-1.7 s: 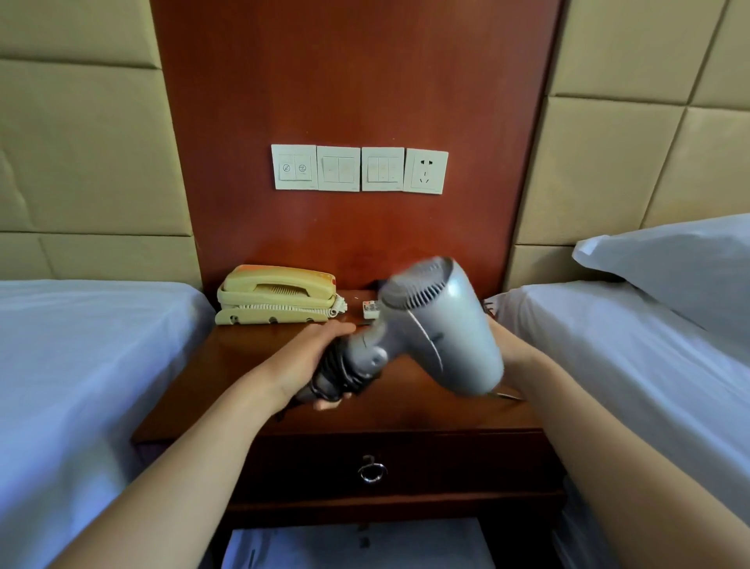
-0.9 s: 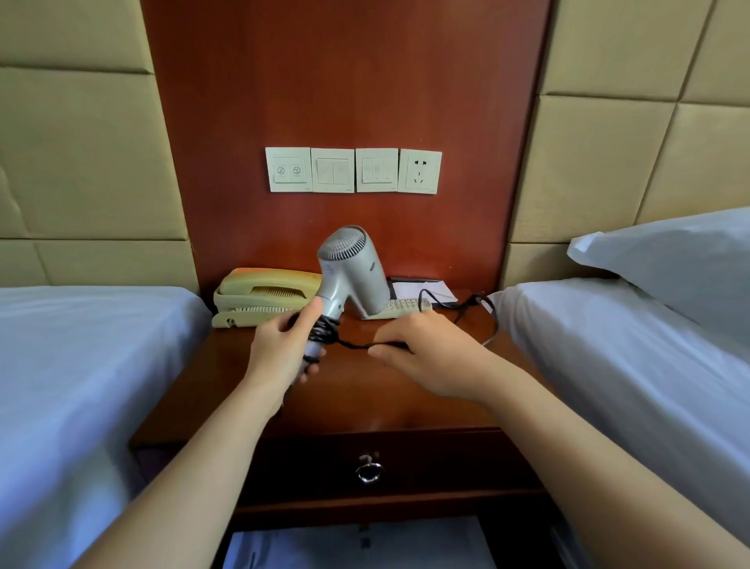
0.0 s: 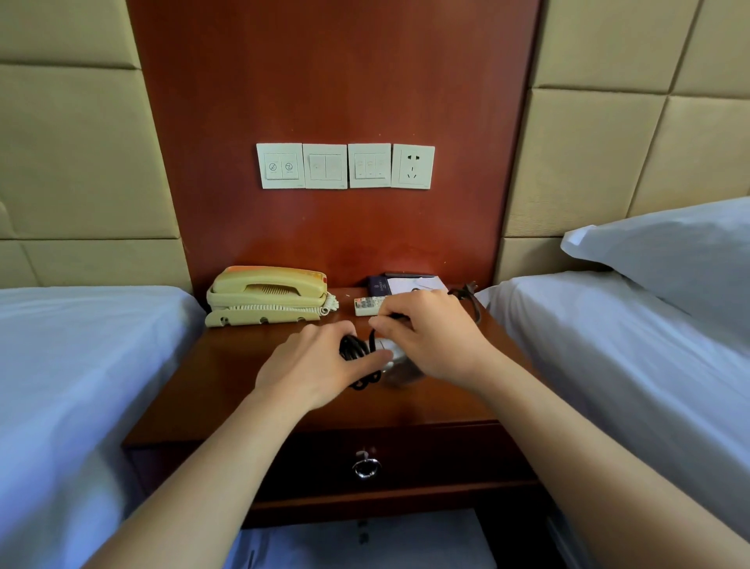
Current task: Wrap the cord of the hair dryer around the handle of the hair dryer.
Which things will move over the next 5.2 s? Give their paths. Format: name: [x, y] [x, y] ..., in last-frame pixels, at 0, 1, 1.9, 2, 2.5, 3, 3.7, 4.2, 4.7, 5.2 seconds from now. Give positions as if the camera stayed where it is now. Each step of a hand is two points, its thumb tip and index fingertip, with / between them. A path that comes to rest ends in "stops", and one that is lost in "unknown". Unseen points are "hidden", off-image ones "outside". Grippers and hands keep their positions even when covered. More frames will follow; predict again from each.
silver hair dryer with black cord: [384, 354] [392, 357] [345, 285] [336, 288] [370, 345] [408, 387] [413, 385] [416, 339] [350, 286] [341, 298]
left hand: [394, 350]/[360, 345] [359, 336]/[348, 360] [311, 307]/[340, 332] [302, 310]/[330, 335] [330, 312]/[331, 359] [404, 358]/[377, 360] [370, 337]/[355, 354] [359, 319]/[373, 320] [306, 300]/[344, 334] [302, 301]/[333, 342]
right hand: [369, 315]/[384, 335] [416, 316]/[440, 336] [402, 353]/[398, 367] [387, 365]/[405, 387] [364, 323]/[379, 345] [364, 321]/[372, 333] [416, 300]/[447, 326] [453, 339]/[448, 338] [386, 354]/[380, 386] [363, 365]/[404, 382]

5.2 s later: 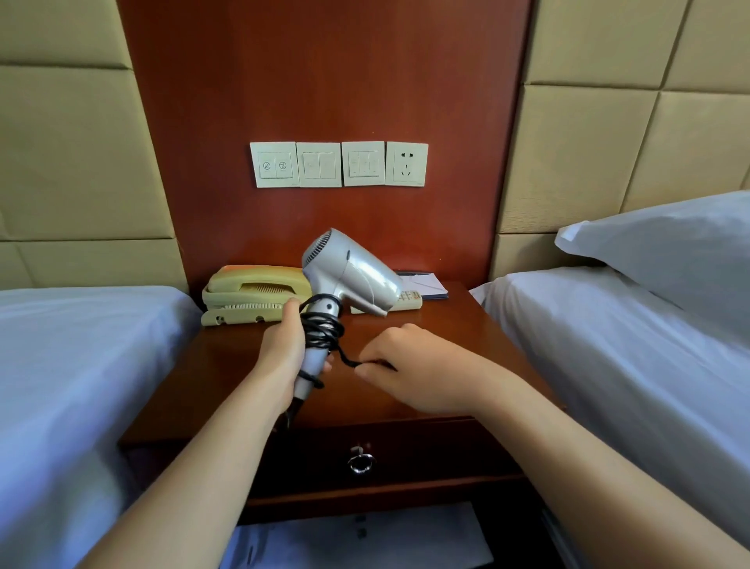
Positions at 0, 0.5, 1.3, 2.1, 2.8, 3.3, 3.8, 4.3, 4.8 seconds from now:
silver hair dryer with black cord: [333, 296] [372, 303] [432, 374] [423, 391] [433, 364] [343, 272] [328, 296] [378, 349] [431, 363]
left hand: [295, 299]/[327, 339] [346, 300]/[363, 327] [421, 358]/[410, 373] [379, 345]/[356, 390] [374, 330]/[368, 377] [304, 296]/[340, 327] [286, 301]/[314, 339] [344, 285]/[385, 367] [403, 325]/[399, 382]
right hand: [354, 361]/[395, 378] [351, 348]/[367, 371] [381, 330]/[405, 334] [432, 323]/[468, 342] [455, 332]/[472, 346] [412, 345]/[424, 373] [357, 365]/[375, 378] [363, 310]/[364, 320] [394, 303]/[431, 319]

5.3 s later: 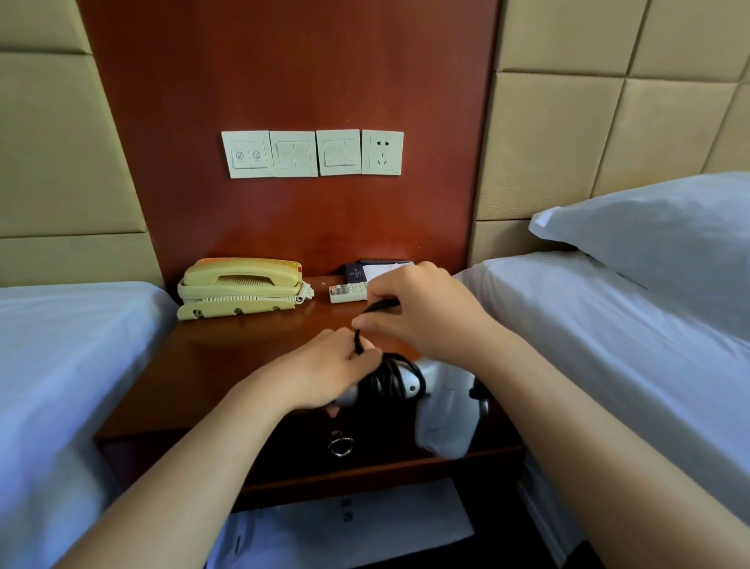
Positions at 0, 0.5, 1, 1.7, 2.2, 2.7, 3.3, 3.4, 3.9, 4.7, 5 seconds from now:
silver hair dryer with black cord: [417, 387] [427, 397] [383, 276] [328, 266] [336, 291] [359, 317] [361, 325] [360, 325] [381, 314] [392, 324] [403, 344]
left hand: [384, 344]/[354, 378] [365, 344]/[382, 350] [331, 286]/[354, 318] [300, 290]/[328, 301] [310, 291]/[316, 306] [346, 343]/[345, 332] [343, 353]/[343, 363] [342, 347]/[341, 362] [335, 331]/[336, 350] [343, 336]/[340, 355] [347, 346]/[347, 361]
right hand: [349, 316]/[382, 316] [427, 313]/[435, 314] [423, 314]/[432, 322] [348, 328]/[343, 338] [363, 309]/[359, 344] [351, 340]/[367, 379] [351, 329]/[365, 342] [357, 327]/[368, 332] [356, 338]/[346, 314] [364, 340]/[354, 323] [360, 355]/[355, 358]

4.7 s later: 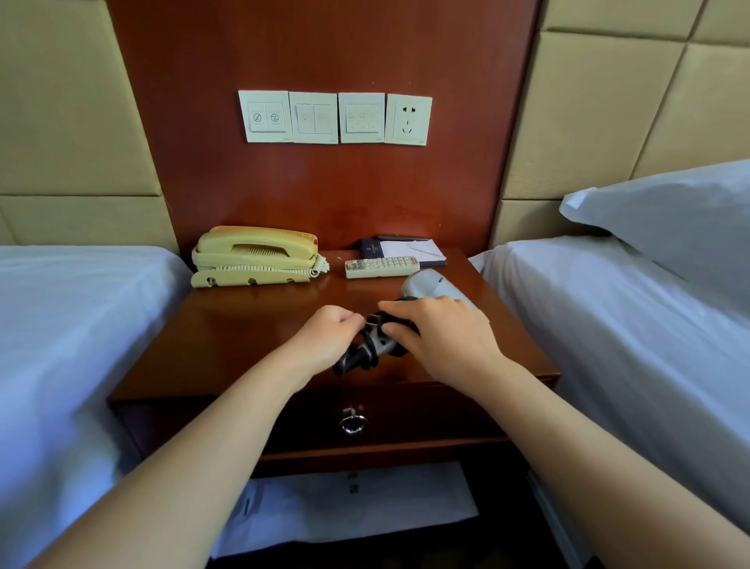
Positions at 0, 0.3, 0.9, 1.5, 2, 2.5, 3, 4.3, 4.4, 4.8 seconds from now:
silver hair dryer with black cord: [412, 303] [423, 324] [464, 335] [461, 334] [467, 334] [467, 335] [468, 332] [383, 300] stops
left hand: [359, 312]/[356, 332] [363, 323]/[363, 339] [382, 330]/[373, 353] [373, 337]/[366, 354] [371, 324]/[387, 339] [375, 325]/[375, 323] [376, 328]/[375, 331] [386, 323]/[368, 317] [380, 322]/[368, 317] [367, 334]/[362, 315]
right hand: [383, 318]/[373, 300] [378, 333]/[372, 336] [380, 339]/[387, 326] [376, 344]/[382, 329] [382, 333]/[394, 326] [388, 317]/[384, 313] [394, 313]/[395, 306] [404, 297]/[393, 326] [403, 303]/[395, 334] [380, 333]/[382, 334]

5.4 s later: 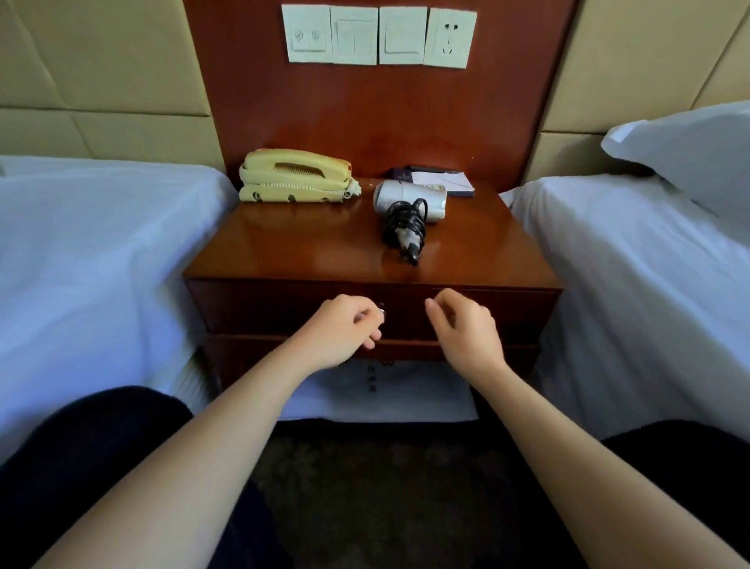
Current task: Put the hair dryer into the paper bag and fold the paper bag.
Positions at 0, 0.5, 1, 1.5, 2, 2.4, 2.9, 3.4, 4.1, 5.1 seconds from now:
white paper bag with handles: [375, 393] [375, 393] [375, 393] [375, 393] [375, 393] [364, 378] [350, 349] outside [249, 49] [268, 186]
left hand: [376, 311]/[385, 324] [343, 417]/[346, 431] [342, 424]/[341, 430] [342, 418]/[343, 418] [330, 415]/[332, 416] [309, 378]/[293, 378] [255, 276]/[250, 264] outside [141, 27]/[145, 30] [189, 243]/[188, 256]
right hand: [428, 297]/[432, 315] [404, 415]/[405, 431] [398, 427]/[400, 434] [397, 416]/[396, 422] [412, 400]/[418, 405] [427, 370]/[425, 378] [466, 282]/[453, 301] outside [319, 46]/[320, 65] [386, 207]/[382, 204]

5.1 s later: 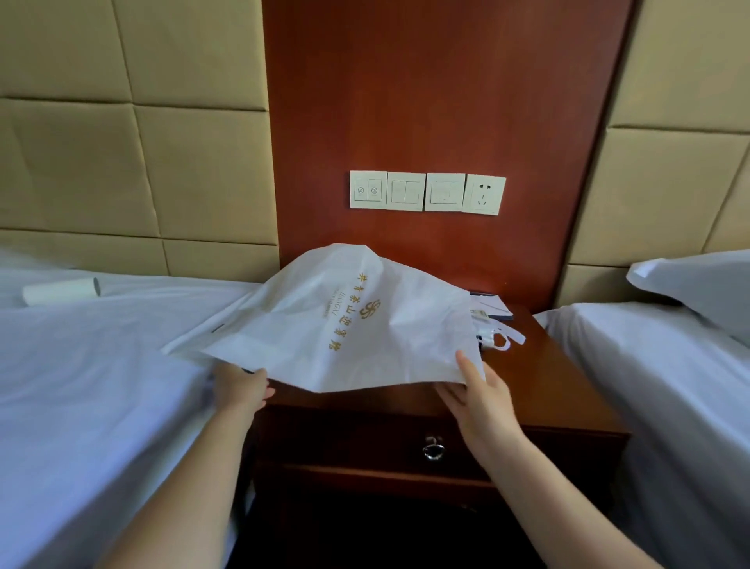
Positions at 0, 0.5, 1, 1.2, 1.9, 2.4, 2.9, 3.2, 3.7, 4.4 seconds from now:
silver hair dryer with black cord: [486, 339] [486, 339] [486, 339] [486, 339] [486, 339] [486, 339] [486, 339] [486, 339] [486, 339] [462, 343]
white paper bag with handles: [342, 323] [329, 325] [317, 335] [304, 348] [282, 367] [324, 375] [354, 312] [331, 306] [320, 334] [321, 353]
left hand: [261, 370]/[256, 380] [381, 337]/[379, 344] [378, 327]/[385, 344] [359, 335]/[372, 355] [372, 371]/[384, 386] [346, 316]/[331, 336] [323, 201]/[318, 223] [254, 157]/[251, 182] [264, 192]/[268, 215] [325, 214]/[314, 231]
right hand: [457, 352]/[449, 345] [431, 356]/[436, 317] [391, 351]/[364, 335] [375, 363]/[351, 354] [372, 365]/[383, 373] [443, 384]/[447, 405] [378, 353]/[364, 330] [342, 365]/[343, 363] [424, 330]/[413, 341] [440, 344]/[467, 354]

